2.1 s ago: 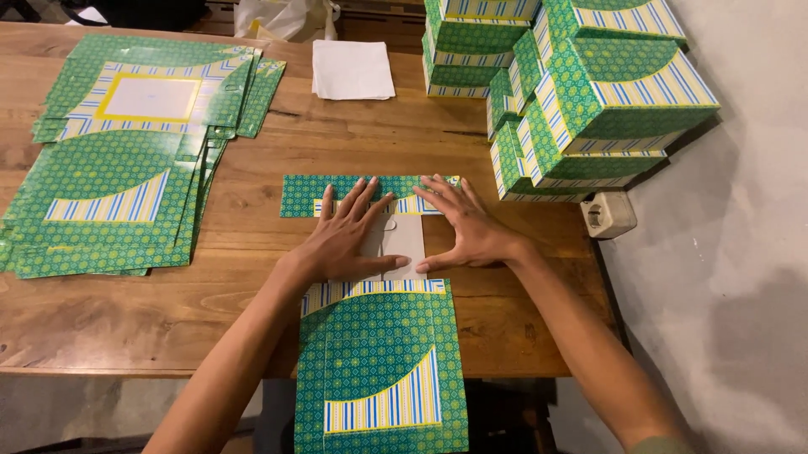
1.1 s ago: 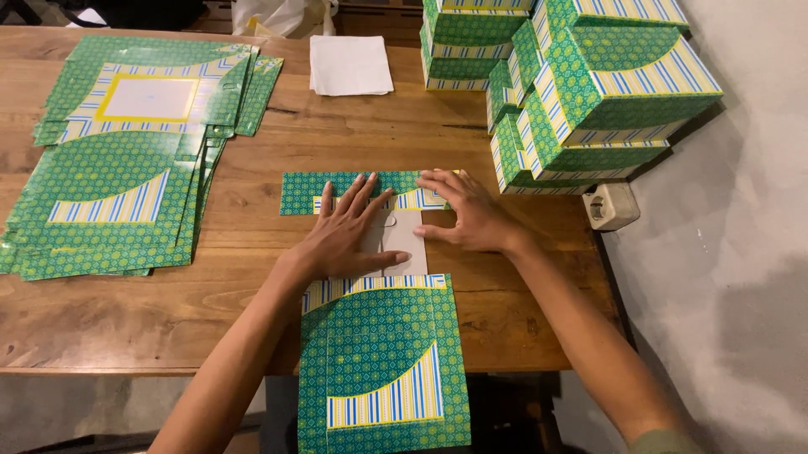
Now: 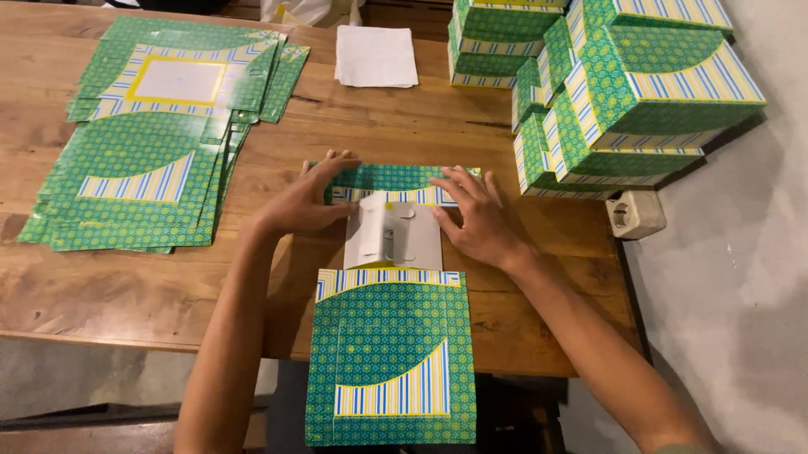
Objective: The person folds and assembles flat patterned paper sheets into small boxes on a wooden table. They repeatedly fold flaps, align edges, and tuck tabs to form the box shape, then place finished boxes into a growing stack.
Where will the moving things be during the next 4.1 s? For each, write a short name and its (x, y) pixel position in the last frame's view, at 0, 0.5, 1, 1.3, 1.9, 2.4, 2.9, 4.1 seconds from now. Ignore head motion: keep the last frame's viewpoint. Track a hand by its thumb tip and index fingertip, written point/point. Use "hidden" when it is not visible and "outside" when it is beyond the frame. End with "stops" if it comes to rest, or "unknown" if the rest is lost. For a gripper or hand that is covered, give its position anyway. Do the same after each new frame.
left hand: (358, 213)/(361, 161) (357, 210)/(356, 163) (350, 249)/(348, 161) (348, 277)/(349, 163) (348, 211)/(338, 158) (347, 224)/(341, 156) (352, 254)/(346, 162) (349, 269)/(350, 163)
right hand: (435, 211)/(429, 183) (398, 262)/(384, 232) (396, 262)/(384, 230) (396, 263)/(384, 230) (398, 263)/(384, 229) (397, 263)/(383, 229) (396, 263)/(383, 230) (395, 287)/(385, 225)

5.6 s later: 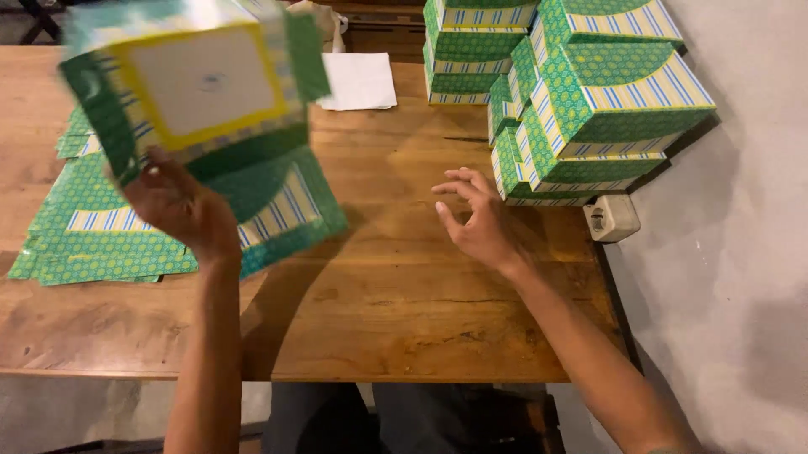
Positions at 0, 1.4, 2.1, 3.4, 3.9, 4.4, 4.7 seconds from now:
green patterned cardboard box blank: (208, 139) (339, 240) (340, 248) (343, 263) (334, 266) (328, 244) (329, 249)
left hand: (152, 155)/(121, 136) (377, 222)/(370, 192) (346, 183)/(333, 167) (385, 262)/(380, 208) (373, 245)/(363, 192) (410, 277)/(403, 211) (415, 275)/(397, 210)
right hand: (440, 206)/(434, 194) (445, 234)/(430, 199) (435, 233)/(422, 212) (453, 185)/(439, 199) (403, 252)/(395, 219) (431, 225)/(429, 206) (429, 213)/(434, 181)

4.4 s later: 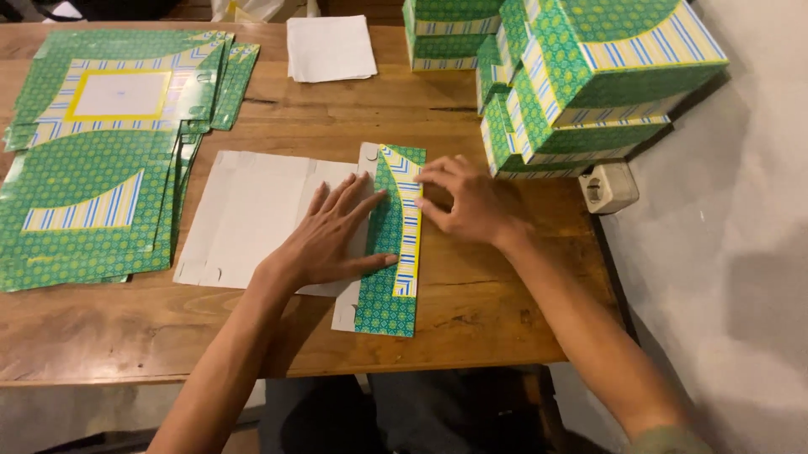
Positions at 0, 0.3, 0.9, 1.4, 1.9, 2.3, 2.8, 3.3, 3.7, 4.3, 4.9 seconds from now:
left hand: (398, 262)/(387, 191) (404, 259)/(382, 190) (399, 243)/(379, 189) (398, 244)/(380, 190) (400, 247)/(378, 190) (399, 245)/(378, 189) (395, 252)/(378, 185) stops
right hand: (419, 205)/(416, 184) (416, 192)/(420, 157) (412, 210)/(421, 153) (416, 270)/(420, 151) (410, 268)/(414, 157) (407, 190)/(417, 153) (406, 201)/(411, 157) (410, 250)/(410, 160) (413, 268)/(413, 154) (409, 178)/(416, 150) (412, 202)/(409, 153)

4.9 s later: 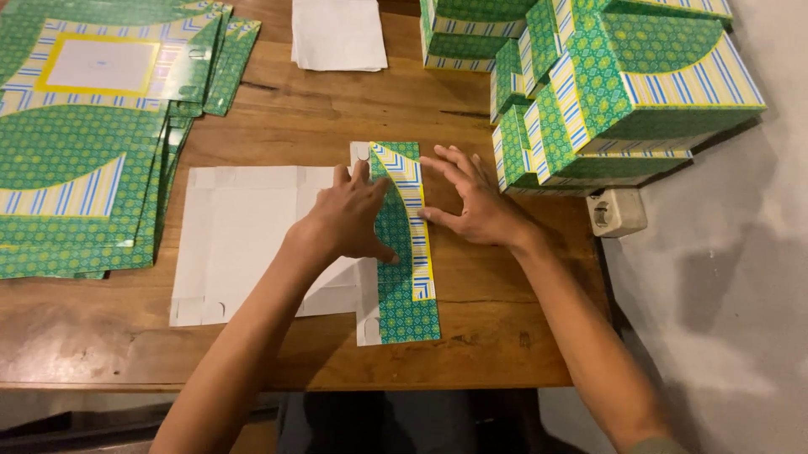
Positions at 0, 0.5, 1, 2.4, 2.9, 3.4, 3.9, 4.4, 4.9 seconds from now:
green patterned cardboard box blank: (311, 242) (313, 241) (313, 241) (316, 242) (326, 244) (343, 224) (317, 156) (341, 169) (333, 193)
left hand: (393, 263)/(383, 189) (397, 268)/(391, 190) (398, 272)/(390, 192) (383, 167)/(388, 152) (374, 148)/(378, 136) (192, 111)/(244, 114) (84, 84)/(224, 82) (213, 112)/(227, 129) (216, 146)/(226, 149)
right hand: (417, 214)/(417, 161) (412, 287)/(414, 168) (425, 201)/(422, 175) (415, 271)/(371, 277) (442, 245)/(427, 254) (481, 179)/(477, 178) (509, 149)/(511, 165) (490, 154)/(488, 142) (464, 173)/(458, 161)

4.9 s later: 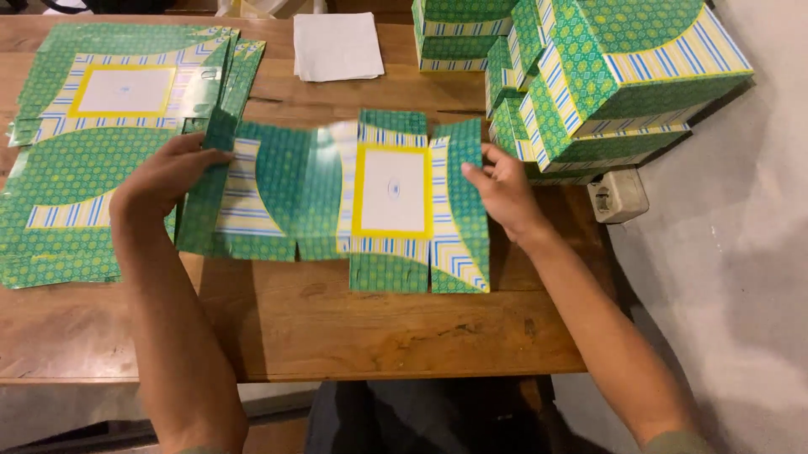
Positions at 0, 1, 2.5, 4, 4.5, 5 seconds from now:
green patterned cardboard box blank: (336, 193) (328, 204) stops
left hand: (226, 155)/(236, 158) (406, 179)/(402, 153) (402, 189)/(397, 150) stops
right hand: (461, 166)/(455, 155) (440, 176)/(428, 168) (421, 192)/(434, 154) (418, 152)/(445, 122) (418, 199)/(441, 160) (426, 250)/(447, 200)

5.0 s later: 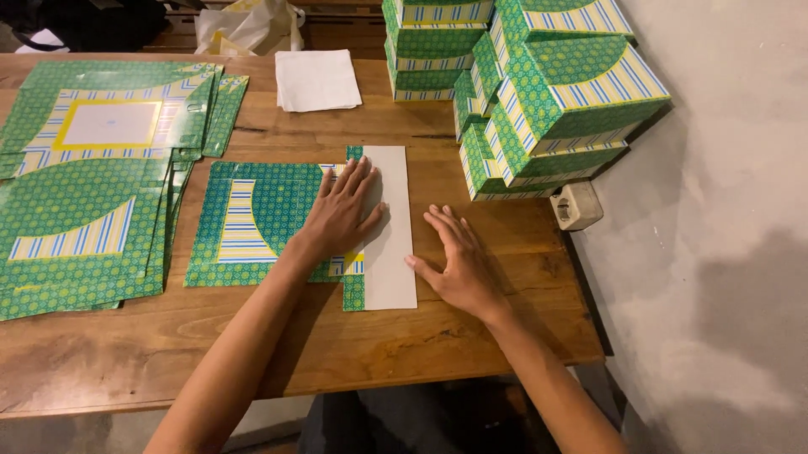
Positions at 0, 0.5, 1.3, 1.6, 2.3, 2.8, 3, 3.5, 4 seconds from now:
green patterned cardboard box blank: (309, 224) (305, 225) (307, 225) (312, 217) (232, 130) (336, 160) (337, 197) (347, 251) (329, 248)
left hand: (383, 208)/(379, 174) (383, 207)/(379, 173) (393, 204)/(362, 164) (378, 194)/(359, 122) (222, 148)/(214, 164) (138, 140)/(259, 162) (65, 130)/(151, 130) (358, 257)/(338, 174) (333, 233)/(286, 167)
right hand: (407, 261)/(424, 215) (400, 214)/(418, 177) (389, 209)/(404, 172) (394, 186)/(399, 160) (397, 184)/(340, 223) (413, 187)/(405, 159) (413, 211)/(392, 188) (416, 203)/(398, 180) (417, 174)/(424, 183)

